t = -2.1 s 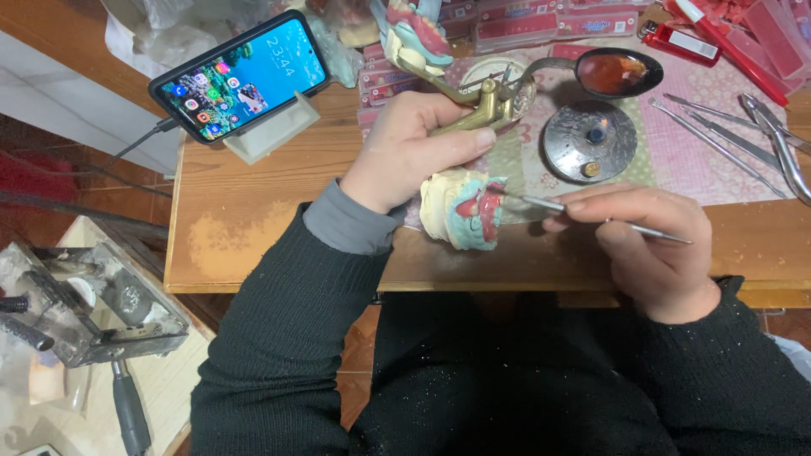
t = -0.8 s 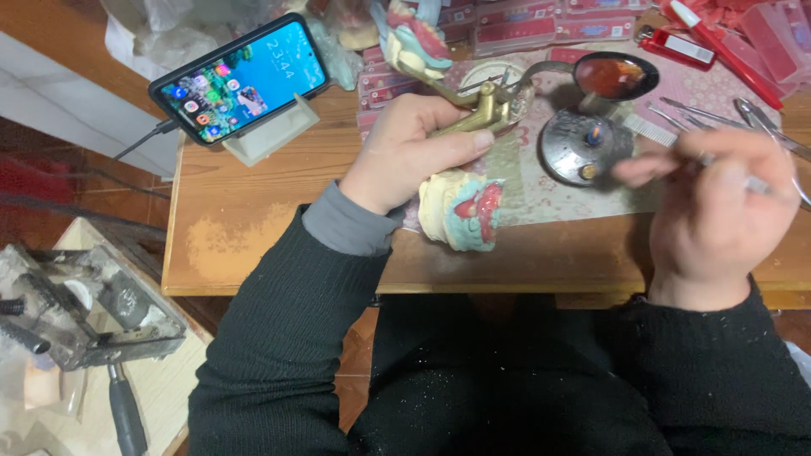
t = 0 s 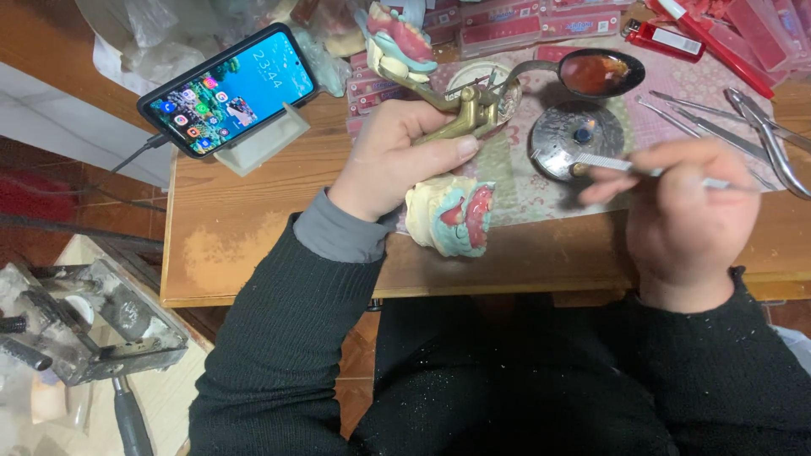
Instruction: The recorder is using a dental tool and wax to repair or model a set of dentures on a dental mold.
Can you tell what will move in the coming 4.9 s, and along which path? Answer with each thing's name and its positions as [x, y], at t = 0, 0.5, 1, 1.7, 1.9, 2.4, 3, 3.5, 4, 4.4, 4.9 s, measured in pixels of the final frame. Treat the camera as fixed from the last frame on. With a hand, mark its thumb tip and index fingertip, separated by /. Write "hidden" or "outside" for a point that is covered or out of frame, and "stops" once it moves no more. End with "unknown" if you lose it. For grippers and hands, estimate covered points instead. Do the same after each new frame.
metal wax carving tool: [653, 172] [586, 212] [591, 213] [698, 117] [653, 170] [591, 210] [577, 214] [575, 213] [584, 230] [588, 240] [590, 244]
right hand: [662, 160]/[639, 168] [599, 223]/[582, 211] [605, 224]/[585, 212] [741, 108]/[704, 98] [667, 161]/[639, 167] [611, 219]/[587, 208] [591, 229]/[570, 212] [581, 230]/[563, 210] [593, 244]/[577, 235] [589, 256]/[573, 246] [589, 262]/[576, 253]

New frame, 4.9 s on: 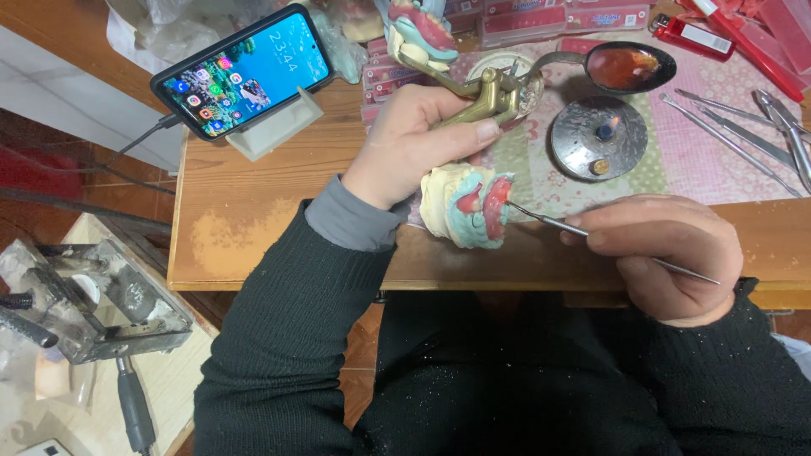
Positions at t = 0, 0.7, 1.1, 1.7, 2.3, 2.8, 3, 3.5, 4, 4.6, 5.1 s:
metal wax carving tool: [612, 242] [613, 242] [610, 243] [619, 234] [627, 224] [621, 229] [620, 233] [729, 175] [799, 115] [630, 217] [625, 225]
left hand: [484, 135]/[491, 136] [483, 133]/[488, 139] [483, 132]/[484, 146] [483, 131]/[486, 142] [479, 134]/[500, 130] [480, 131]/[497, 132] [480, 130]/[499, 132] [483, 132]/[495, 142] [487, 124]/[505, 127] [479, 131]/[486, 148] [481, 128]/[487, 148]
right hand: [610, 260]/[597, 250] [616, 262]/[600, 251] [614, 266]/[596, 252] [625, 246]/[609, 242] [689, 230]/[630, 219] [662, 230]/[616, 229] [663, 235]/[614, 234] [781, 188]/[723, 174] outside/[799, 104] [691, 215]/[637, 214] [692, 234]/[630, 222]

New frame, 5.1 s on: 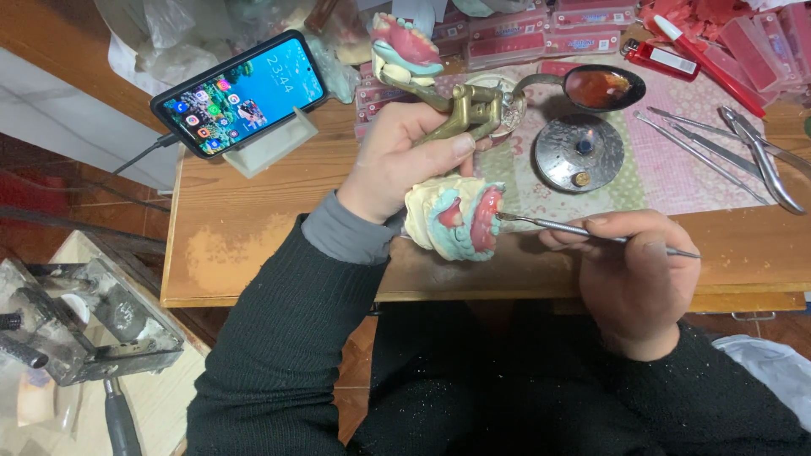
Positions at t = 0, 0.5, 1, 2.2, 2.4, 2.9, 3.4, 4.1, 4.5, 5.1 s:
metal wax carving tool: [598, 236] [732, 160] [722, 127] [599, 245] [599, 248] [600, 228] [606, 220] [598, 227] [652, 203] [703, 130]
left hand: [463, 146]/[469, 164] [469, 141]/[475, 158] [471, 139]/[477, 155] [473, 148]/[481, 148] [473, 149]/[478, 154] [470, 147]/[479, 154] [472, 148]/[470, 166] [470, 148]/[475, 156] [469, 150]/[474, 158] [470, 149]/[474, 170]
right hand: [658, 243]/[603, 233] [754, 148]/[719, 139] [764, 113]/[721, 108] [620, 247]/[591, 248] [613, 252]/[590, 251] [631, 243]/[593, 226] [643, 234]/[602, 214] [624, 243]/[593, 226] [687, 200]/[631, 190] [725, 116]/[693, 113]

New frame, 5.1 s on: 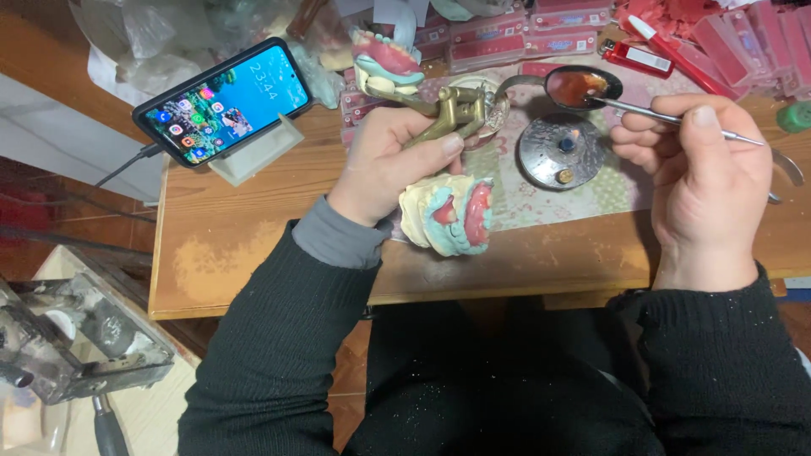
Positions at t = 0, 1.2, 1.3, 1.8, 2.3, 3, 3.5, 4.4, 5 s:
brass articulator with denture casts: [444, 124] [449, 125] [449, 125] [452, 126] [445, 126] [451, 123] [451, 130] [457, 135] [459, 137]
metal wax carving tool: [675, 120] [574, 218] [571, 221] [564, 235] [679, 119] [676, 148] [632, 179] [558, 233] [552, 251]
left hand: [452, 146]/[458, 167] [453, 147]/[456, 162] [455, 147]/[456, 163] [456, 150]/[458, 160] [454, 147]/[456, 162] [459, 147]/[463, 160] [459, 152]/[461, 157] [459, 158]/[462, 156] [460, 161]/[460, 158]
right hand: [695, 106]/[666, 104] [597, 228]/[569, 215] [590, 232]/[565, 221] [571, 247]/[551, 235] [711, 104]/[674, 100] [708, 136]/[673, 131] [659, 170]/[629, 168] [563, 248]/[548, 230] [544, 270]/[534, 252]

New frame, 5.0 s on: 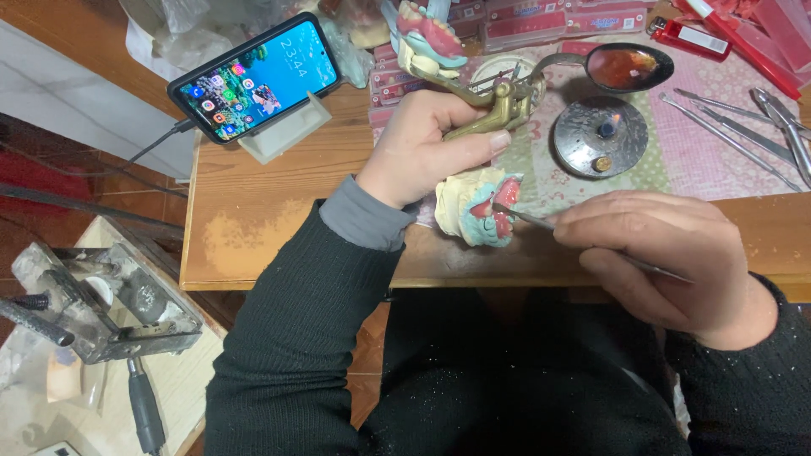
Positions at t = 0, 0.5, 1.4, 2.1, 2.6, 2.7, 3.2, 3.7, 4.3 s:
brass articulator with denture casts: [495, 119] [497, 117] [491, 115] [495, 127] [504, 132] [506, 133] [507, 134] [507, 134] [498, 130]
metal wax carving tool: [589, 242] [579, 248] [745, 76] [631, 164] [604, 180] [597, 191] [585, 221] [581, 234] [704, 127]
left hand: [495, 144]/[495, 142] [494, 144]/[496, 141] [493, 141]/[502, 137] [494, 151]/[484, 160] [499, 161]/[484, 167] [498, 161]/[487, 168] [500, 163]/[487, 168] [499, 162]/[485, 168] [497, 157]/[484, 163]
right hand: [579, 261]/[569, 242] [562, 267]/[557, 246] [804, 53]/[760, 61] [653, 143]/[628, 151] [613, 183]/[587, 182] [604, 198]/[582, 200] [580, 231]/[571, 224] [571, 242]/[565, 239] [751, 95]/[705, 108]

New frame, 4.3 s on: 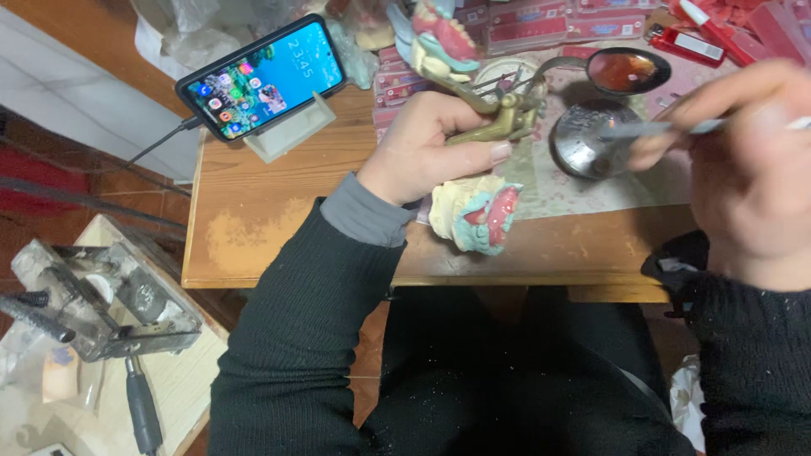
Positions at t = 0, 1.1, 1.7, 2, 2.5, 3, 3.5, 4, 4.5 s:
brass articulator with denture casts: [501, 128] [468, 99] [468, 104] [469, 101] [464, 100] [466, 101] [466, 103] [464, 104] [450, 103]
metal wax carving tool: [703, 127] [707, 148] [617, 215] [622, 222] [617, 229] [627, 231] [608, 236] [611, 255] [614, 249]
left hand: [499, 155]/[486, 161] [478, 124]/[495, 119] [473, 131]/[492, 124] [472, 131]/[493, 121] [469, 130]/[495, 109] [469, 133]/[495, 116] [469, 135]/[490, 124] [468, 139]/[492, 118] [463, 135]/[490, 102]
right hand: [749, 96]/[704, 108] [748, 140]/[720, 136] [642, 230]/[621, 215] [642, 231]/[616, 221] [636, 235]/[606, 230] [636, 243]/[618, 236] [618, 251]/[588, 234] [613, 277]/[588, 255] [624, 272]/[594, 251]

